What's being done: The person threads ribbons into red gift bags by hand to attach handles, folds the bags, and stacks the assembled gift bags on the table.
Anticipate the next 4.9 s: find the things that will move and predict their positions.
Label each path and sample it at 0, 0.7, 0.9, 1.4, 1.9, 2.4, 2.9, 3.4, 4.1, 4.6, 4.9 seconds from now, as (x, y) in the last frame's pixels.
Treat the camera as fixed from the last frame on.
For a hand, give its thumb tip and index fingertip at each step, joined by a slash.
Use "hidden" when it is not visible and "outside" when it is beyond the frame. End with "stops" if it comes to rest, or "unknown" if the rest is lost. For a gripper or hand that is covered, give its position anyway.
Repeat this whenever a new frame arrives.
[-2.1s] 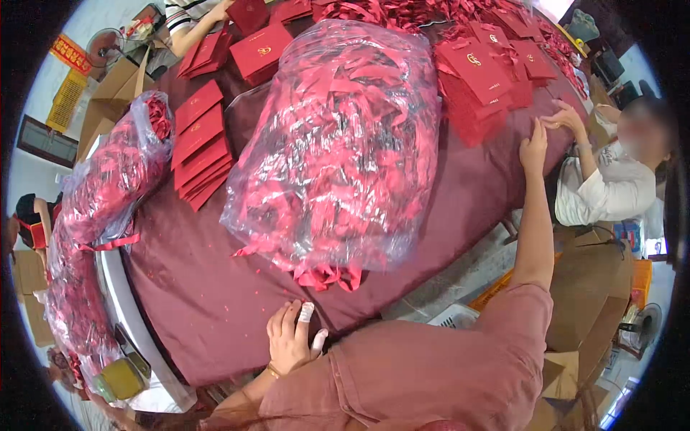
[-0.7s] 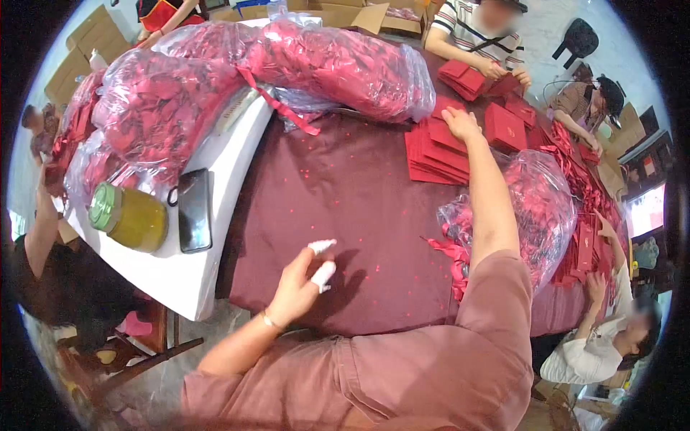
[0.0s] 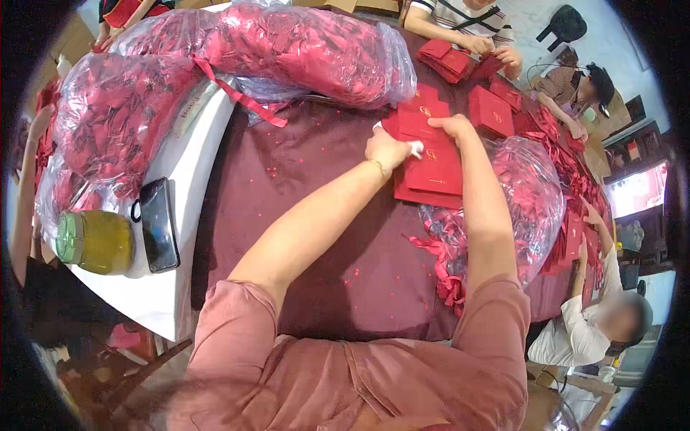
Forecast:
stack of red gift bags: (430, 159) (422, 161) (425, 160) (424, 159) (386, 158) (349, 215) (340, 223) (323, 243) (331, 251) (341, 240) (317, 180)
left hand: (418, 145)/(382, 128) (410, 146)/(378, 131) (410, 143)/(378, 131) (407, 128)/(402, 133) (357, 221)/(318, 134) (330, 261)/(289, 189) (325, 268)/(260, 192) (322, 271)/(263, 194) (326, 268)/(269, 196) (322, 252)/(287, 195) (302, 192)/(266, 146)
right hand: (427, 121)/(436, 124) (430, 99)/(432, 101) (477, 88)/(474, 88) (433, 148)/(428, 149) (392, 201)/(416, 152) (357, 244)/(395, 189) (362, 249)/(411, 185) (334, 235)/(334, 222) (326, 228)/(325, 217) (407, 249)/(385, 191) (332, 192)/(363, 151)

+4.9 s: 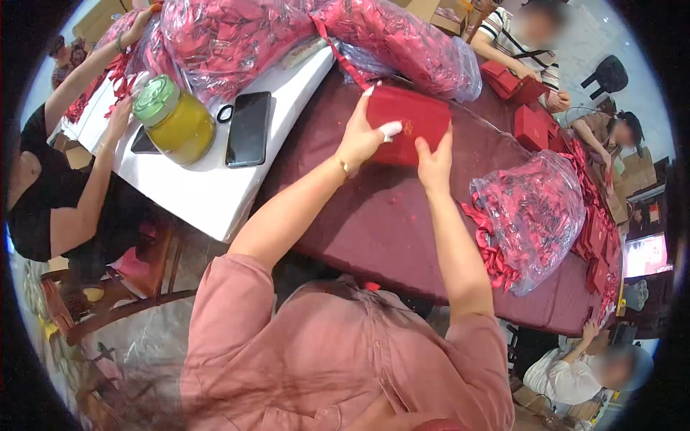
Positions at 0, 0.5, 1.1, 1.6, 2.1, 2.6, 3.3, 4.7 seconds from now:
stack of red gift bags: (409, 126) (397, 109) stops
left hand: (402, 126)/(378, 89) (392, 129)/(363, 82) (369, 163)/(345, 128) (375, 205)/(363, 170) (340, 299)/(347, 290) (327, 274)/(324, 269) (339, 301)/(341, 281) (333, 215)/(335, 202)
right hand: (416, 139)/(445, 115) (403, 129)/(431, 112) (427, 228)/(423, 214) (403, 428)/(399, 425) (407, 325)/(411, 317) (414, 310)/(417, 309) (498, 271)/(508, 269) (510, 429)/outside

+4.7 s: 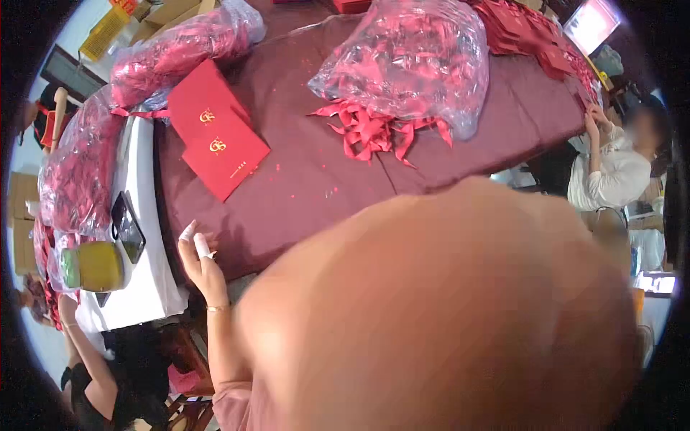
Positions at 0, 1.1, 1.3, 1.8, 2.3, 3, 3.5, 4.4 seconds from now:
right hand: outside (373, 335)/(304, 361) (385, 350)/(278, 386) (468, 384)/outside outside (357, 165)/(363, 166) (415, 238)/(404, 220) (372, 250)/(355, 242)

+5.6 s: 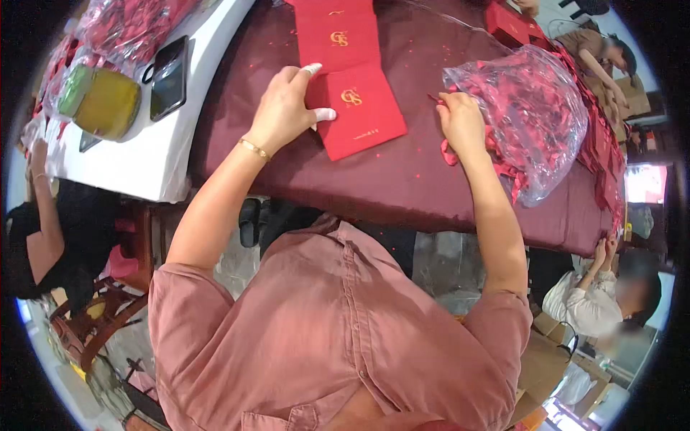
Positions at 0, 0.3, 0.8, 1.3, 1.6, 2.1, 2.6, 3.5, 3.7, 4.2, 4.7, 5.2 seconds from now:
red gift bag with gold logo: (357, 110) (360, 115) (361, 130) (367, 133) (366, 135) (366, 138) (368, 152) (368, 155) stops
red ribbon handle: (443, 112) (446, 110) (419, 125) (417, 122) (422, 122) (423, 114) (421, 116) (416, 121) (412, 124) (380, 127) (389, 127) (402, 111)
left hand: (328, 111)/(317, 66) (328, 119)/(317, 83) (323, 118)/(326, 78) (333, 124)/(332, 79) (334, 126)/(337, 79) (336, 129)/(339, 82) (328, 131)/(324, 90) (335, 135)/(329, 91) (335, 136)/(333, 95) (339, 129)/(325, 97) (330, 133)/(327, 99) (332, 136)/(326, 105)
right hand: (440, 106)/(442, 95) (438, 95)/(440, 95) (355, 119)/(358, 114) (349, 116)/(355, 113) (351, 119)/(355, 114) (357, 113)/(362, 109) (361, 117)/(362, 111) (352, 127)/(356, 123) (350, 128)/(351, 126) (423, 85)/(440, 94) (445, 101)/(448, 111) (489, 87)/(486, 82)

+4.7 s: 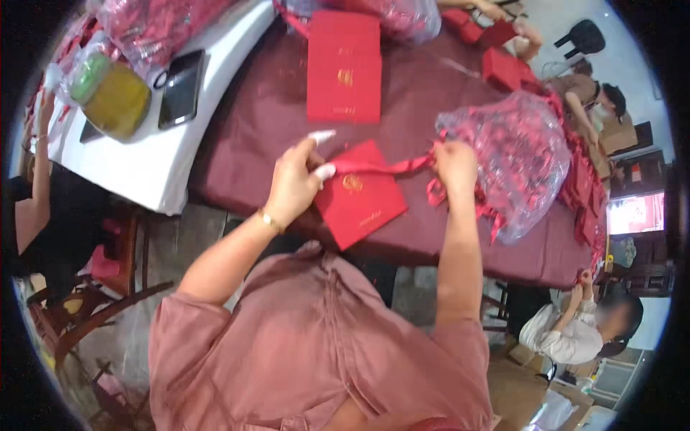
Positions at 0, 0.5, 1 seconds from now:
red ribbon handle: (383, 167) (396, 153) (399, 182)
right hand: (436, 145)/(438, 154) (478, 134)/(476, 130) (413, 135)/(410, 138)

